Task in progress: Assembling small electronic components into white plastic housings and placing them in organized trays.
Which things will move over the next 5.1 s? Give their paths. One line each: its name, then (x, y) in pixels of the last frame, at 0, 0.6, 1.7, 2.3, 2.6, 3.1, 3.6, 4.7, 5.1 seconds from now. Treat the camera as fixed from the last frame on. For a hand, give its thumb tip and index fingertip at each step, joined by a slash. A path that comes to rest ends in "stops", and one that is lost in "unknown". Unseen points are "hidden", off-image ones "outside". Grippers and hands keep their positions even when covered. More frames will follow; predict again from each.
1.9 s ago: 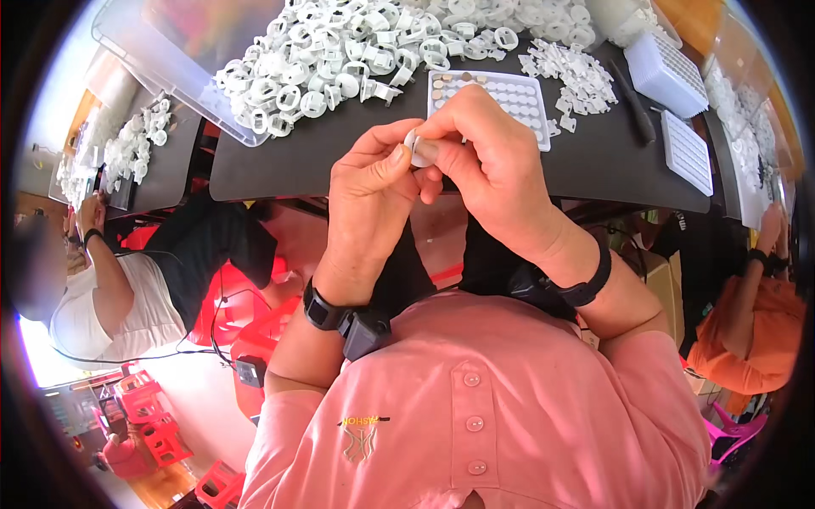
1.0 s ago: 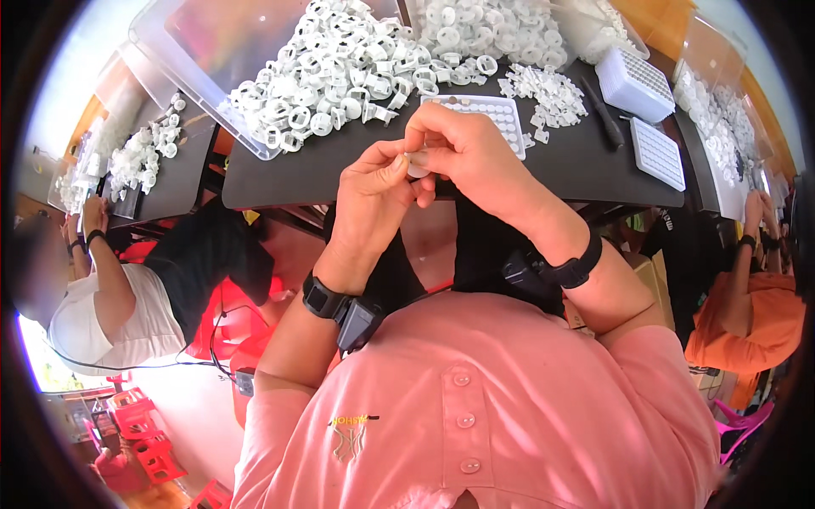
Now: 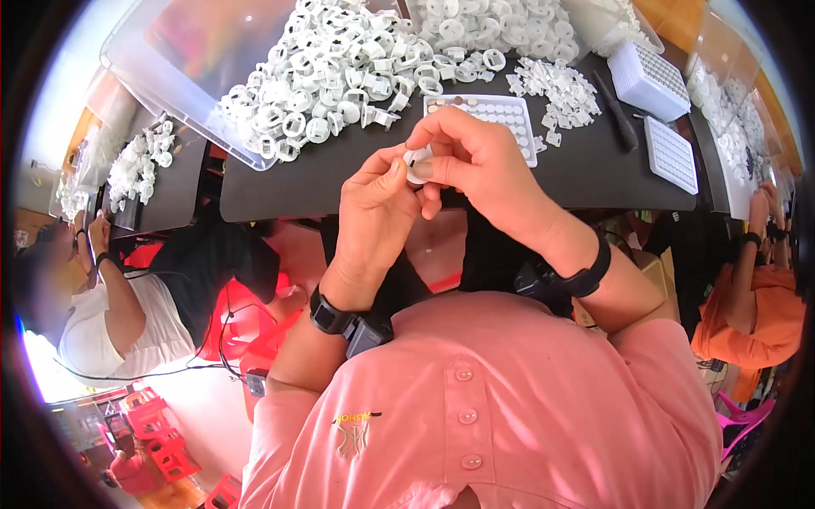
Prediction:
small white plastic cover: (420, 155) (427, 158) (426, 171) (425, 163) (424, 168) (427, 168) hidden (421, 156) (423, 157)
right hand: (420, 166)/(418, 155) (444, 165)/(443, 161) (443, 165)/(441, 163) (435, 159)/(437, 155) (438, 161)/(433, 157) (437, 166)/(432, 157) (442, 168)/(437, 159) (430, 160)/(433, 158) (422, 163)/(421, 146)

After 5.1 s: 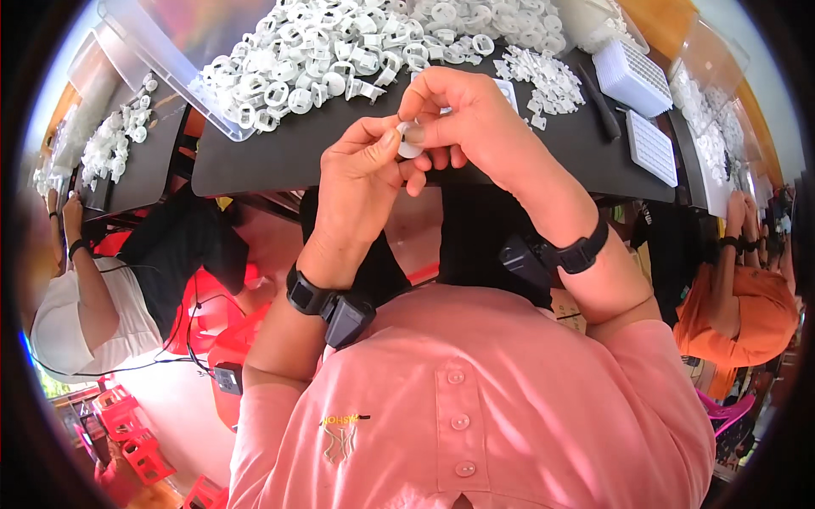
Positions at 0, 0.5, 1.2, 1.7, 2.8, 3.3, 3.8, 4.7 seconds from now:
small white plastic cover: (411, 130) (416, 122) (413, 143) (418, 136) (415, 142) (417, 143) (417, 149) (413, 142)
right hand: (410, 135)/(409, 119) (409, 140)/(407, 122) (434, 137)/(434, 136) (437, 126)/(433, 125) (428, 138)/(421, 128) (426, 135)/(419, 129) (433, 140)/(422, 133) (419, 146)/(416, 141)

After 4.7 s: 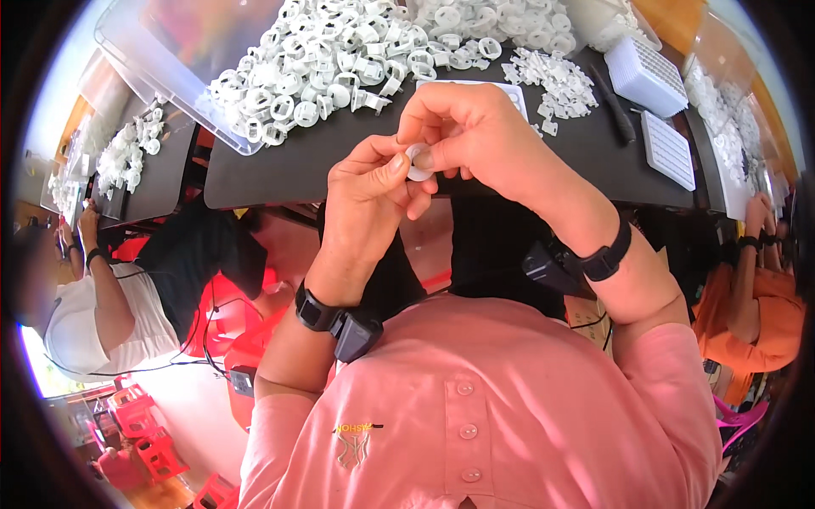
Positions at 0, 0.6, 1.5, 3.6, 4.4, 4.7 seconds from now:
round white plastic housing: (419, 163) (420, 161) (429, 199) (412, 126) (413, 140) (414, 142)
small white plastic cover: (416, 153) (425, 153) (440, 200) (606, 166) (447, 138) (421, 138)
left hand: (398, 154)/(407, 147) (396, 145)/(415, 134) (402, 192)/(426, 172) (382, 120)/(406, 106) (382, 133)/(408, 118) (390, 135)/(412, 119)
right hand: (423, 156)/(419, 151) (428, 159)/(431, 148) (449, 204)/(461, 202) (613, 172)/(615, 153) (458, 142)/(459, 132) (435, 136)/(431, 131)

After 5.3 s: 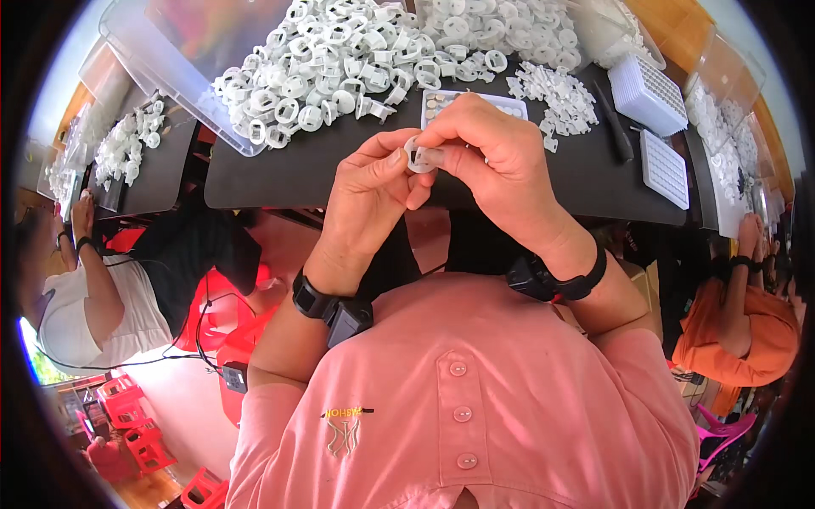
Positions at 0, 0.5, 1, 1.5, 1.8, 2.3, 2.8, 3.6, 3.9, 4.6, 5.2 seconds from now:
round white plastic housing: (419, 155) (420, 159) (423, 164) (423, 162) (427, 173) (413, 148) (416, 154) (416, 160) (419, 161) stops
left hand: (397, 147)/(419, 131) (397, 149)/(418, 135) (402, 153)/(421, 141) (403, 153)/(414, 144) (405, 165)/(419, 156) (395, 142)/(414, 132) (391, 148)/(412, 129) (393, 152)/(416, 135) (394, 149)/(417, 135) (399, 153)/(420, 140) (400, 153)/(417, 142)
right hand: (440, 149)/(434, 146) (438, 153)/(432, 151) (440, 159)/(439, 155) (426, 158)/(427, 150) (425, 166)/(431, 148) (422, 147)/(421, 137) (442, 153)/(439, 155) (441, 152)/(432, 148) (441, 156)/(430, 151) (444, 158)/(435, 160) (434, 159)/(437, 156)

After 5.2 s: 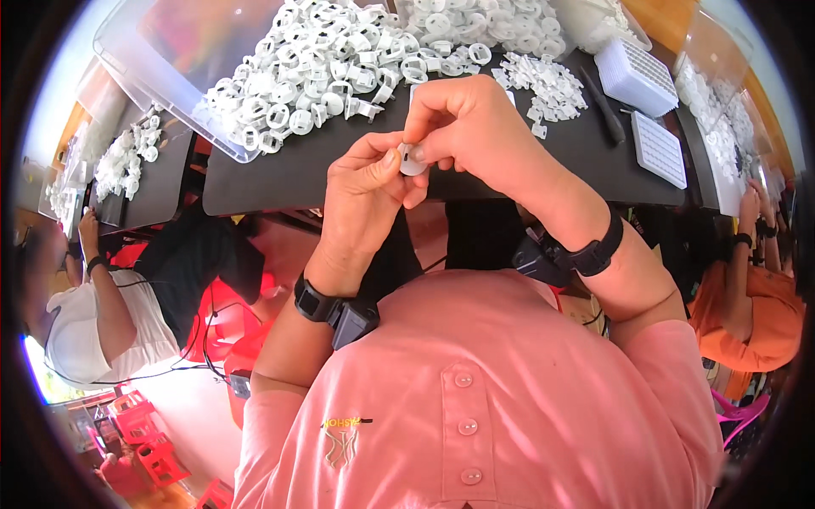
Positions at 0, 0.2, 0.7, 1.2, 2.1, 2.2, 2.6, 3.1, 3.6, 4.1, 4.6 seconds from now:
round white plastic housing: (411, 159) (411, 156) (408, 164) (398, 147) (401, 151) (401, 151) (400, 149) (399, 151) (402, 154) (403, 154) (406, 166)
left hand: (388, 148)/(405, 137) (389, 148)/(405, 138) (382, 152)/(407, 146) (374, 142)/(391, 124) (377, 146)/(397, 128) (377, 147)/(397, 128) (376, 147)/(396, 127) (376, 144)/(396, 129) (381, 144)/(400, 132) (385, 147)/(401, 139) (388, 156)/(403, 148)
right hand: (422, 152)/(423, 148) (415, 152)/(415, 141) (415, 160)/(412, 146) (417, 150)/(417, 139) (417, 144)/(412, 141) (417, 145)/(412, 140) (421, 133)/(417, 130) (420, 146)/(408, 141) (418, 149)/(417, 147) (402, 150)/(400, 132) (410, 155)/(407, 133)

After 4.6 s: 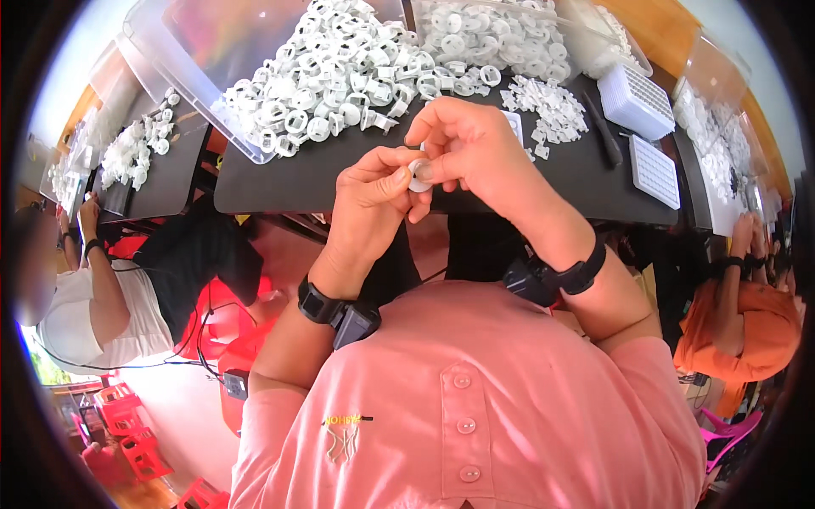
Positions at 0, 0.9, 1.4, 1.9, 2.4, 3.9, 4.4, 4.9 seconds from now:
round white plastic housing: (419, 176) (409, 158) (412, 161) (413, 163) (406, 164) stops
small white plastic cover: (420, 167) (415, 153) (418, 156) (418, 164) (499, 159) (546, 174) (557, 184) (562, 194)
left hand: (402, 165)/(417, 158) (387, 153)/(402, 134) (391, 158)/(406, 139) (394, 159)/(409, 141) (381, 163)/(401, 142) stops
right hand: (424, 165)/(422, 144) (428, 158)/(430, 151) (425, 162)/(433, 155) (433, 162)/(439, 159) (506, 157)/(509, 149) (563, 189)/(563, 178) (557, 220)/(570, 184) (561, 229)/(570, 187)

